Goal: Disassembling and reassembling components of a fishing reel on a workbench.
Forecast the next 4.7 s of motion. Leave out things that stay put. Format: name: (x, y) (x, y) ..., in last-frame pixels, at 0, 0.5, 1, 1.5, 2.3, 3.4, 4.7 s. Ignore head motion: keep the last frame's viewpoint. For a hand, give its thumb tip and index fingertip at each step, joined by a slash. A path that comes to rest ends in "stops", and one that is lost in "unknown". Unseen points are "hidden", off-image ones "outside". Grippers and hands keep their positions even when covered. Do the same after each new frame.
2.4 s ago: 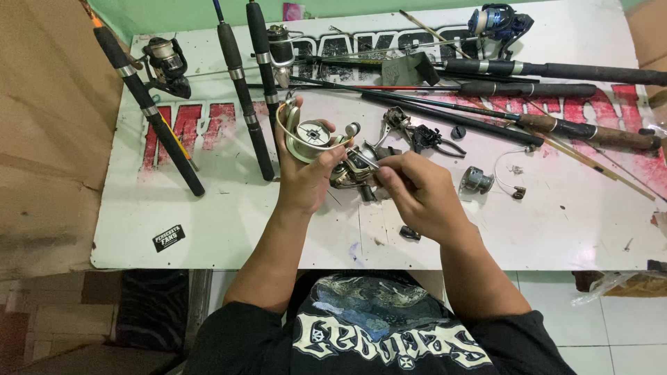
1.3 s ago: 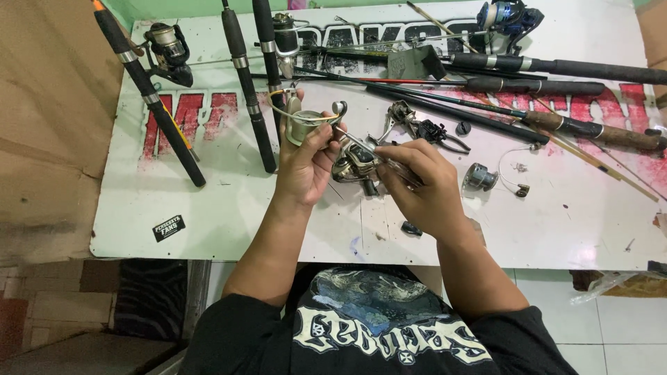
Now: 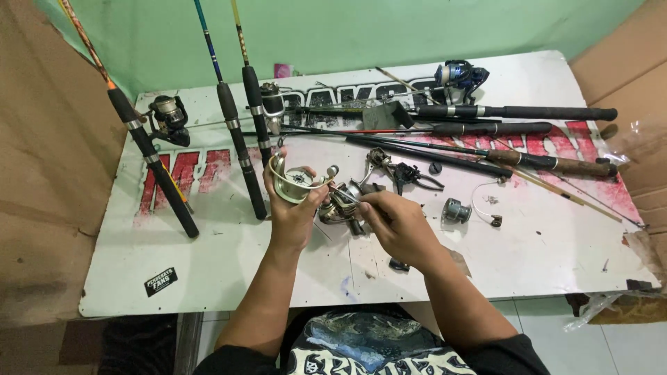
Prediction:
left hand: (320, 190)/(283, 154) (322, 191)/(284, 156) (324, 193)/(283, 158) (307, 180)/(282, 151) (315, 183)/(281, 151) stops

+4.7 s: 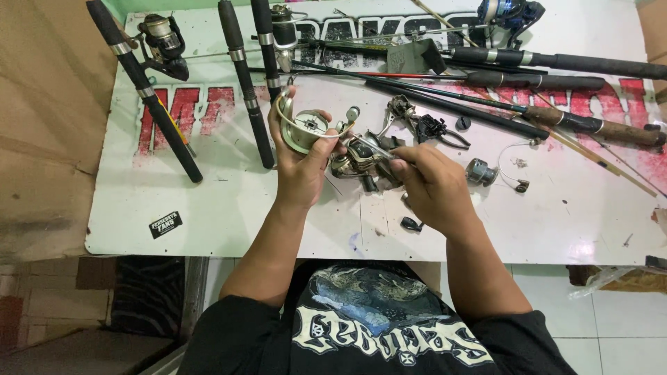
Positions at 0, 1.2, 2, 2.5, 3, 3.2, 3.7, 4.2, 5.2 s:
silver reel rotor with gold bail wire: (308, 129) (318, 129) (341, 142) (342, 145) (316, 132) (312, 131) (312, 134) (311, 141) (313, 141)
slim metal hand tool: (379, 150) (379, 153) (400, 117) (393, 132) (382, 146) (376, 154) (375, 154) (376, 168) (374, 163)
left hand: (329, 135)/(290, 91) (334, 134)/(324, 113) (370, 165)/(357, 143) (373, 170)/(360, 147) (346, 146)/(333, 133) (342, 143)/(327, 129) (346, 146)/(328, 136) (343, 155)/(328, 142) (347, 152)/(331, 140)
right hand: (393, 163)/(396, 155) (386, 168)/(390, 159) (386, 145)/(382, 130) (377, 148)/(383, 126) (386, 163)/(388, 144) (383, 171)/(385, 151) (387, 170)/(384, 151) (377, 183)/(391, 168) (379, 178)/(384, 163)

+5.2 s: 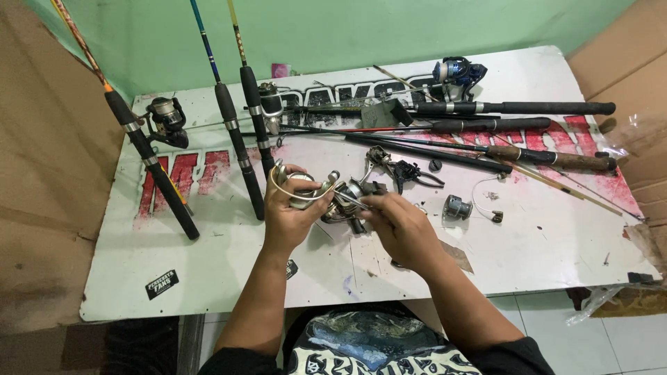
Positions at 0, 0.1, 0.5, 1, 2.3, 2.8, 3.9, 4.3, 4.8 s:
silver reel rotor with gold bail wire: (301, 189) (300, 189) (304, 188) (305, 189) (306, 186) (337, 191) (332, 192) (339, 199) (338, 194)
slim metal hand tool: (356, 203) (360, 203) (361, 203) (364, 206) (384, 196) (368, 199) (373, 205) (397, 186) (367, 194)
left hand: (332, 196)/(317, 186) (332, 197)/(317, 186) (336, 197)/(320, 186) (337, 198)/(321, 185) (323, 198)/(292, 179) (347, 208)/(327, 170) (340, 207)/(323, 174) (344, 214)/(333, 186) (343, 205)/(331, 180)
right hand: (362, 216)/(365, 203) (364, 216)/(373, 207) (366, 216)/(373, 202) (364, 221)/(373, 203) (388, 205)/(390, 194) (358, 208)/(365, 201) (363, 221)/(370, 210) (382, 194)/(382, 190) (360, 209)/(361, 204)

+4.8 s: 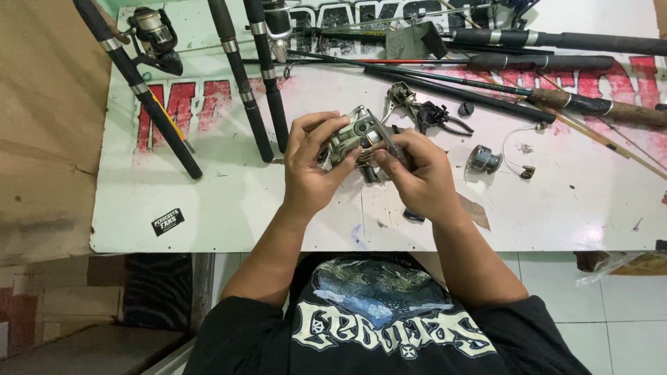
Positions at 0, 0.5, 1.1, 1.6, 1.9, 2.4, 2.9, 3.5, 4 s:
silver reel rotor with gold bail wire: (354, 138) (354, 161) (311, 138) (311, 137) (313, 139) (326, 130) (361, 156) (415, 122) (408, 110)
slim metal hand tool: (388, 140) (392, 133) (371, 152) (372, 153) (373, 157) (416, 122) (407, 143) (445, 121) (440, 126)
spinning reel body with silver spool: (373, 154) (373, 154) (373, 154) (373, 154) (373, 154) (373, 154) (373, 154) (368, 130) (369, 127)
left hand: (359, 151)/(347, 120) (338, 145)/(354, 118) (327, 137)/(298, 92) (340, 144)/(288, 89) (343, 152)/(294, 88) (335, 140)/(295, 88) (365, 181)/(356, 140) (360, 166)/(344, 129) (365, 161)/(362, 120)
right hand: (378, 156)/(380, 151) (382, 148)/(388, 141) (385, 170)/(384, 150) (388, 170)/(386, 152) (387, 171)/(389, 161) (423, 144)/(421, 134) (393, 155)/(395, 130) (433, 134)/(441, 117) (425, 141)/(440, 118)

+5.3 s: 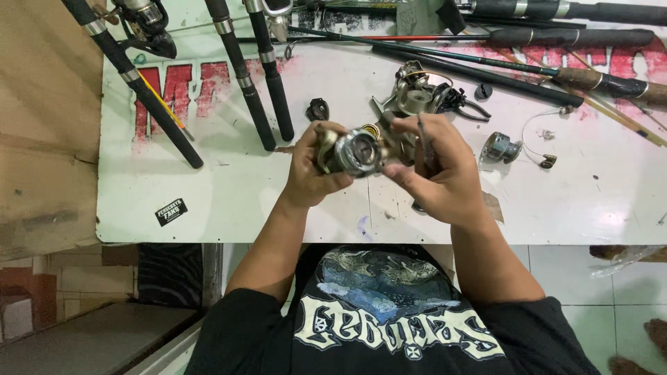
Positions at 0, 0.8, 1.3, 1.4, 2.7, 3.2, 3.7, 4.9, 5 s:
slim metal hand tool: (425, 144) (406, 158) (400, 152) (411, 142) (439, 126) (438, 127) (433, 136) (446, 123) (445, 124)
spinning reel body with silver spool: (354, 153) (365, 157) (356, 153) (350, 145) (391, 134) (380, 114) (386, 120) (392, 115) (391, 117)
left hand: (350, 179)/(345, 138) (338, 186)/(344, 131) (349, 175)/(339, 129) (348, 168)/(334, 122) (363, 151)/(367, 123) (355, 141)/(356, 117) (369, 154)/(355, 131) (379, 149)/(364, 128) (379, 148)/(363, 131)
right hand: (386, 173)/(397, 124) (362, 187)/(372, 131) (366, 181)/(376, 122) (380, 164)/(384, 118) (396, 155)/(415, 105) (399, 160)/(409, 130) (403, 142)/(417, 124) (414, 134)/(421, 110) (414, 135)/(420, 110)

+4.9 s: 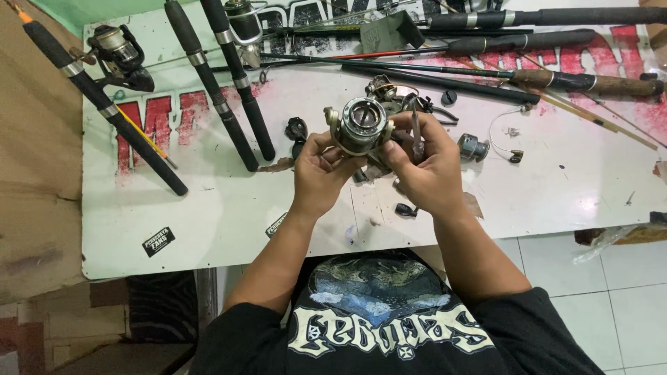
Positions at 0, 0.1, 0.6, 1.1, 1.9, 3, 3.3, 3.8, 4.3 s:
slim metal hand tool: (416, 131) (415, 133) (396, 144) (404, 136) (395, 142) (395, 137) (376, 133) (390, 138) (385, 176)
spinning reel body with silver spool: (362, 127) (361, 129) (341, 120) (339, 123) (339, 148) (329, 130) (340, 134) (325, 125) (310, 117)
left hand: (359, 161)/(344, 142) (359, 160)/(342, 145) (345, 146)/(331, 140) (345, 147)/(328, 139) (332, 158)/(343, 133) (322, 158)/(321, 131) (326, 156)/(327, 133) (317, 155)/(316, 140) (310, 147)/(309, 129)
right hand: (388, 144)/(392, 121) (388, 145)/(391, 122) (370, 154)/(371, 130) (369, 148)/(379, 112) (359, 160)/(356, 133) (358, 153)/(370, 117) (342, 166)/(353, 105) (360, 156)/(361, 127) (354, 188)/(354, 182)

